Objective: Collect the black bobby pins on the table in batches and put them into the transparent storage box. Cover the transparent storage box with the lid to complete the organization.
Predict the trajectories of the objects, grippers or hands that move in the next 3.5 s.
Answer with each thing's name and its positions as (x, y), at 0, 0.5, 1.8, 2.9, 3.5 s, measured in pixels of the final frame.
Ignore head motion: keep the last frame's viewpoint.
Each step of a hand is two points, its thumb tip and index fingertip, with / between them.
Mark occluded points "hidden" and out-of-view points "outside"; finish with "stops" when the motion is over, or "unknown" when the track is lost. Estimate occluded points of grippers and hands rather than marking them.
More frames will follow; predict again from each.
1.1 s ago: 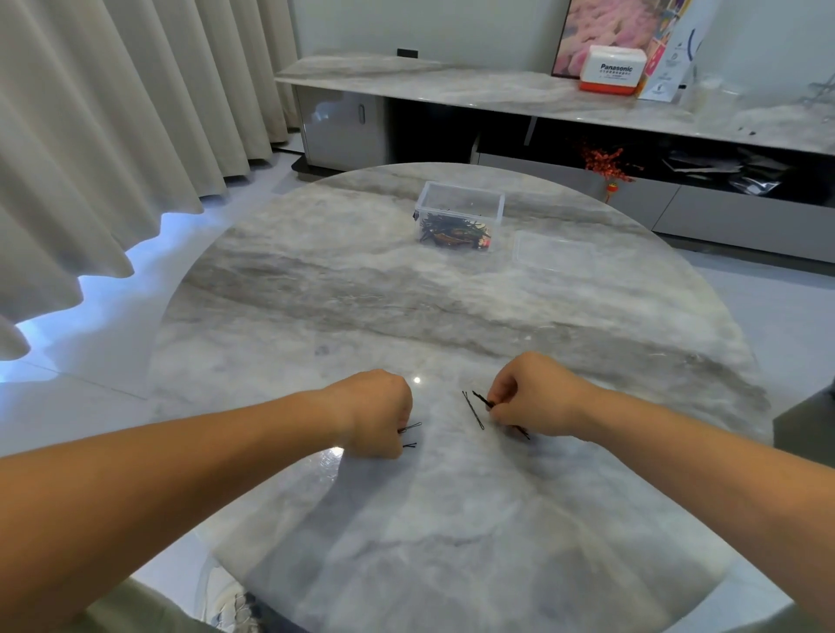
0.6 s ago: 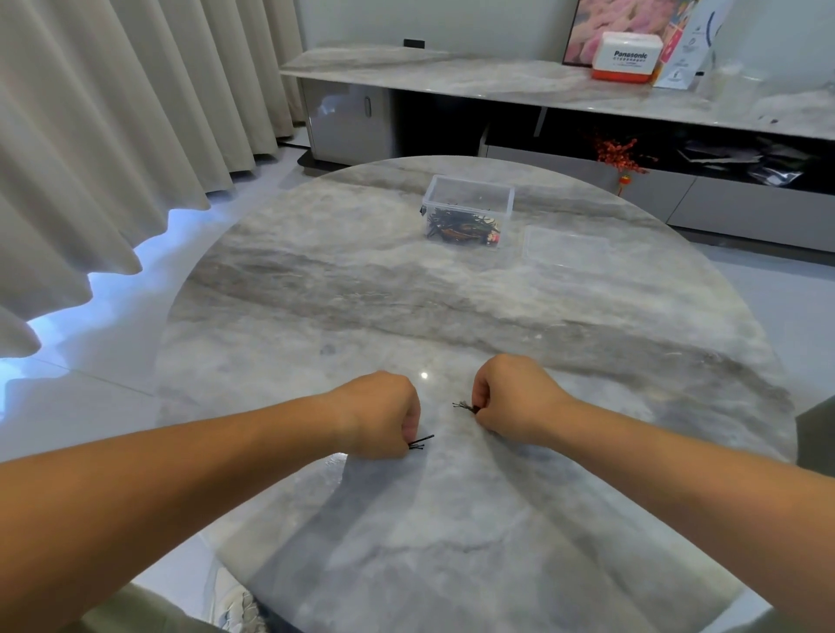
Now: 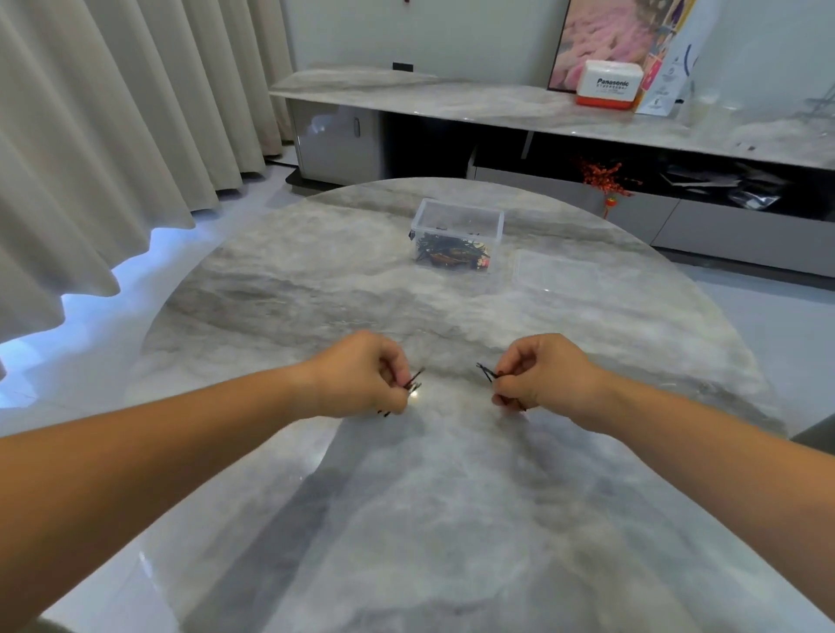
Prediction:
bunch of black bobby pins: (408, 385) (436, 196) hidden hidden hidden
bunch of black bobby pins: (491, 376) (478, 200) hidden hidden hidden
transparent plastic lid: (556, 275) (556, 275) (556, 275) (462, 213) (458, 214)
left hand: (398, 399)/(402, 389) (429, 210)/(431, 202) (564, 262)/(550, 264) (426, 208)/(424, 204) (435, 213)/(416, 221)
right hand: (501, 392)/(505, 382) (485, 213)/(490, 206) (606, 282)/(599, 270) (492, 226)/(489, 219) (489, 230)/(483, 223)

